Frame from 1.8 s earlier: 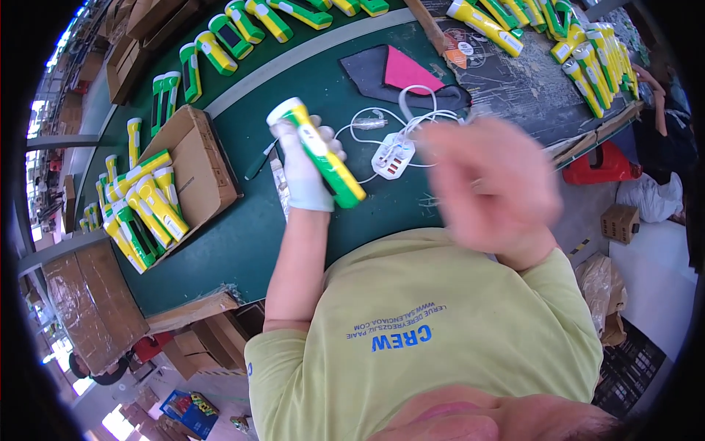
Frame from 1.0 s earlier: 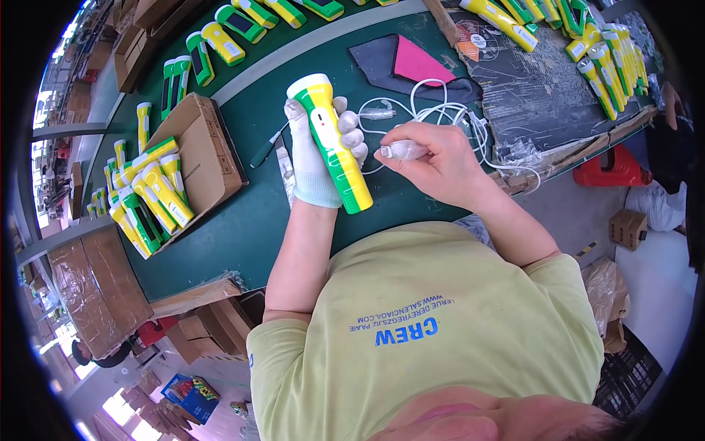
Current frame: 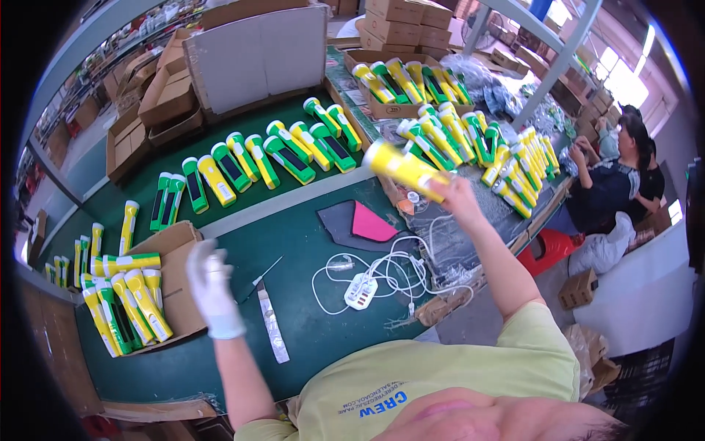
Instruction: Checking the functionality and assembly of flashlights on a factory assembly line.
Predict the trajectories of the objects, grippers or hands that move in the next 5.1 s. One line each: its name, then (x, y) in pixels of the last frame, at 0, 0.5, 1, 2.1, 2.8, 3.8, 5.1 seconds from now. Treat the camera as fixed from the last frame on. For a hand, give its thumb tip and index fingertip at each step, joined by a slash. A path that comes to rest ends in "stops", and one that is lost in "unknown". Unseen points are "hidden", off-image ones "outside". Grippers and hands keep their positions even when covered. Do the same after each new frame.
green and yellow flashlight: (408, 171) (478, 130) (481, 149) stops
green and yellow flashlight: (149, 305) (145, 293) (181, 259) (309, 265) (314, 265) (328, 288) (316, 271)
white charging cable: (433, 232) (458, 217) (398, 240) (384, 254) (376, 239) (379, 240) (382, 243)
left hand: (209, 260)/(200, 245) (162, 292)/(134, 284) (195, 277)/(172, 256) (304, 243)/(319, 243) (315, 249)/(316, 243) (291, 255)/(338, 258) (294, 245)/(311, 233)
right hand: (435, 176)/(432, 176) (470, 142)/(479, 133) (403, 202)/(425, 210) (390, 229)/(377, 221) (341, 292)/(338, 291) (348, 270)/(344, 268) (345, 299)/(345, 294)

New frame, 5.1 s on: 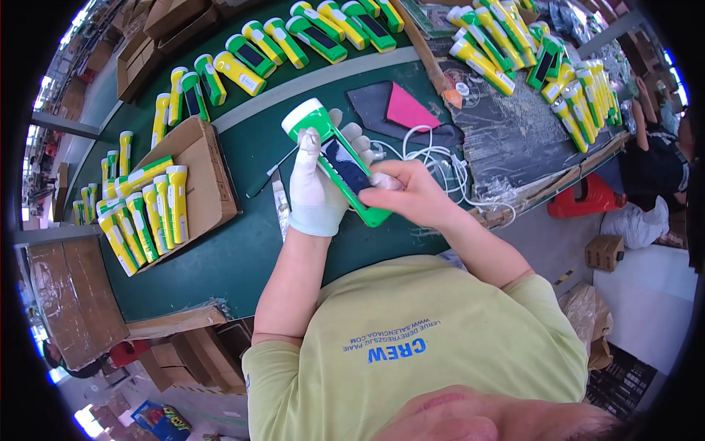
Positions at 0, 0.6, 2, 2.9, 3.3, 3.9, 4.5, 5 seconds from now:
green and yellow flashlight: (336, 162) (373, 172) (423, 171) (533, 27) (522, 23) hidden hidden hidden
green and yellow flashlight: (239, 73) (239, 73) (239, 73) (239, 73) (239, 73) (242, 63) (317, 118) (351, 145)
green and yellow flashlight: (483, 67) (483, 67) (483, 67) (483, 67) (481, 65) (473, 46) (460, 61) (460, 61)
white charging cable: (421, 137) (420, 160) hidden (488, 124) (475, 130) (439, 117) (461, 122) (424, 168)
left hand: (310, 129)/(335, 117) (315, 105)/(326, 87) (427, 204)/(437, 139) (292, 137)/(264, 110) (238, 74)/(222, 77) (256, 67)/(247, 67) (286, 143)/(282, 106) (337, 174)/(327, 135)
right hand: (368, 198)/(370, 192) (406, 197)/(367, 188) (406, 170)/(403, 136) (535, 45)/(548, 51) (477, 78)/(481, 68) (467, 57)/(470, 51) (466, 84)/(475, 84) (399, 127)/(391, 101)

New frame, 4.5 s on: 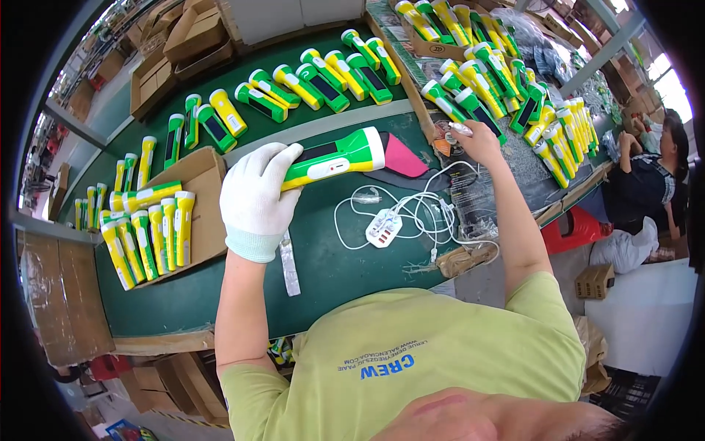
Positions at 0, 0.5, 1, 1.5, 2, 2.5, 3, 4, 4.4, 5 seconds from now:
green and yellow flashlight: (325, 161) (352, 187) (316, 201) (331, 200) (323, 196) (345, 233) (342, 231) (422, 111) (491, 86) (491, 89)
white charging cable: (449, 168) (415, 207) (403, 203) (406, 179) (410, 196) (409, 178) (408, 177) (422, 179) (467, 176) (471, 177)
left hand: (297, 181)/(297, 148) (339, 211)/(333, 177) (303, 173)/(324, 174) (334, 184)/(338, 177) (318, 171)/(330, 165) (314, 192)/(361, 193) (324, 208)/(350, 205) (337, 202)/(327, 168) (264, 163)/(266, 158) (232, 112)/(231, 121)
right hand: (454, 132)/(462, 132) (395, 172)/(388, 149) (406, 184)/(398, 170) (357, 231)/(350, 226) (358, 291)/(345, 291) (374, 215)/(369, 211) (375, 213)/(370, 207) (442, 169)/(442, 152) (470, 109)/(481, 99) (428, 171)/(434, 169)

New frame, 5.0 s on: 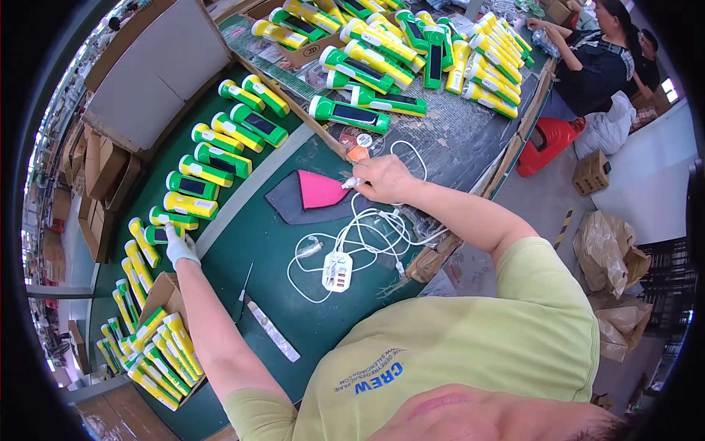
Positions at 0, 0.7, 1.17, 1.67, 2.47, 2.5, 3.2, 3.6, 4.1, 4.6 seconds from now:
green and yellow flashlight: (166, 234) (272, 259) (277, 273) (267, 279) (264, 273) (262, 279) (273, 294) (283, 306) (281, 321) (334, 327)
white charging cable: (405, 165) (353, 221) (355, 272) (346, 254) (325, 231) (324, 235) (319, 230) (318, 235) (339, 228) (327, 240)
left hand: (168, 222)/(173, 227) (260, 291)/(238, 271) (269, 277)/(253, 258) (243, 259)/(266, 249) (253, 255)/(264, 243) (252, 260)/(261, 245) (235, 276)/(275, 246) (255, 291)/(281, 264) (301, 307)/(296, 298) (377, 320)/(367, 304)
right hand: (359, 184)/(364, 178) (330, 185)/(333, 190) (315, 272)/(301, 234) (332, 225)/(319, 224) (304, 279)/(292, 280) (306, 285)/(296, 285) (311, 260)/(302, 261) (302, 275)/(296, 271) (344, 263)/(355, 249) (338, 340)/(341, 313)

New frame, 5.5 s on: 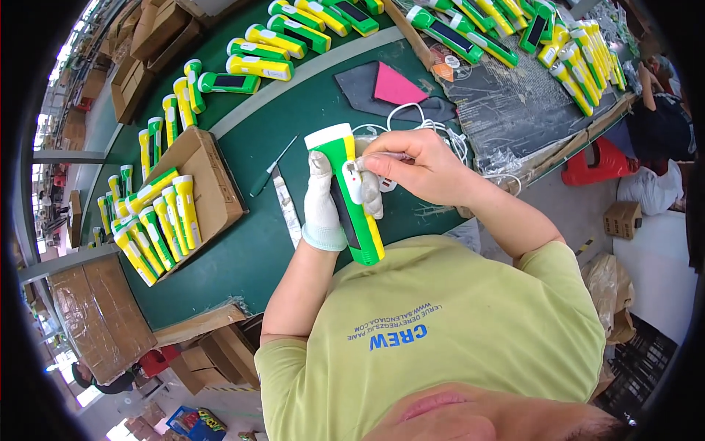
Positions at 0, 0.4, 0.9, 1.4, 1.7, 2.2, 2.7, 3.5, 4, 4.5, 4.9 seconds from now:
green and yellow flashlight: (347, 194) (340, 186) (339, 160) outside outside hidden hidden hidden hidden hidden hidden
green and yellow flashlight: (187, 211) (187, 211) (187, 211) (185, 199) (188, 202) (292, 144) (357, 135) (336, 164) (342, 189) (313, 187) (315, 188)
white charging cable: (410, 115) (405, 115) (411, 126) (467, 88) (469, 106) (432, 124) (426, 160) (408, 120) (397, 120) (402, 125) (406, 125)
left hand: (307, 147)/(369, 149) (344, 177)/(355, 144) (348, 160)/(326, 126) (188, 202)/(164, 201) (201, 206)/(181, 203) (281, 166)/(264, 129) (293, 160)/(280, 144) (316, 146)/(332, 141) (332, 177)/(343, 167) (291, 168)/(305, 160) (293, 169)/(307, 159)
right hand: (373, 164)/(365, 163) (379, 174)/(376, 172) (377, 211)/(372, 157) (505, 2)/(524, 3) (500, 28)/(504, 33) (433, 94)/(427, 82) (387, 122)/(389, 108) (358, 181)/(342, 171) (347, 213)/(347, 210) (351, 247)/(352, 245) (354, 254)/(353, 250)

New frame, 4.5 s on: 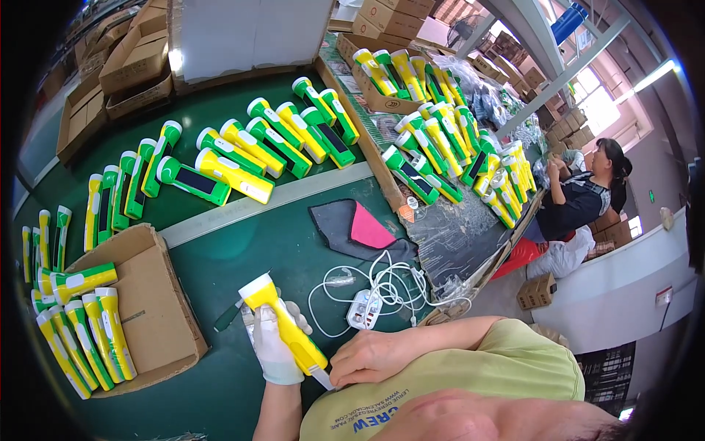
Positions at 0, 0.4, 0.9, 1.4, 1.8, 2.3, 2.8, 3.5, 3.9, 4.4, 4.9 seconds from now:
green and yellow flashlight: (285, 326) (293, 328) (297, 329) (311, 336) (299, 341) (308, 337) (339, 359) (371, 381) (369, 388) (380, 356) (355, 312)
white charging cable: (383, 269) (384, 268) (384, 271) (388, 276) (389, 279) (391, 276) (395, 278) (408, 283) (406, 285) (407, 282) (404, 287)
left hand: (269, 307)/(279, 298) (271, 308)/(281, 297) (269, 307)/(276, 293) (278, 302)/(297, 292) (277, 312)/(291, 298) (277, 311)/(294, 299) (287, 322)/(304, 311) (303, 342)/(318, 328) (302, 349)/(315, 334) (308, 307)/(320, 292) (300, 257)/(312, 251)
right hand: (344, 384)/(343, 382) (346, 390)/(342, 386) (352, 391)/(348, 388) (360, 398)/(348, 394) (353, 402)/(336, 400) (352, 400)/(336, 400) (366, 407)/(350, 406) (386, 416)/(371, 415) (385, 420)/(371, 418) (378, 409)/(368, 405) (371, 386)/(365, 376)

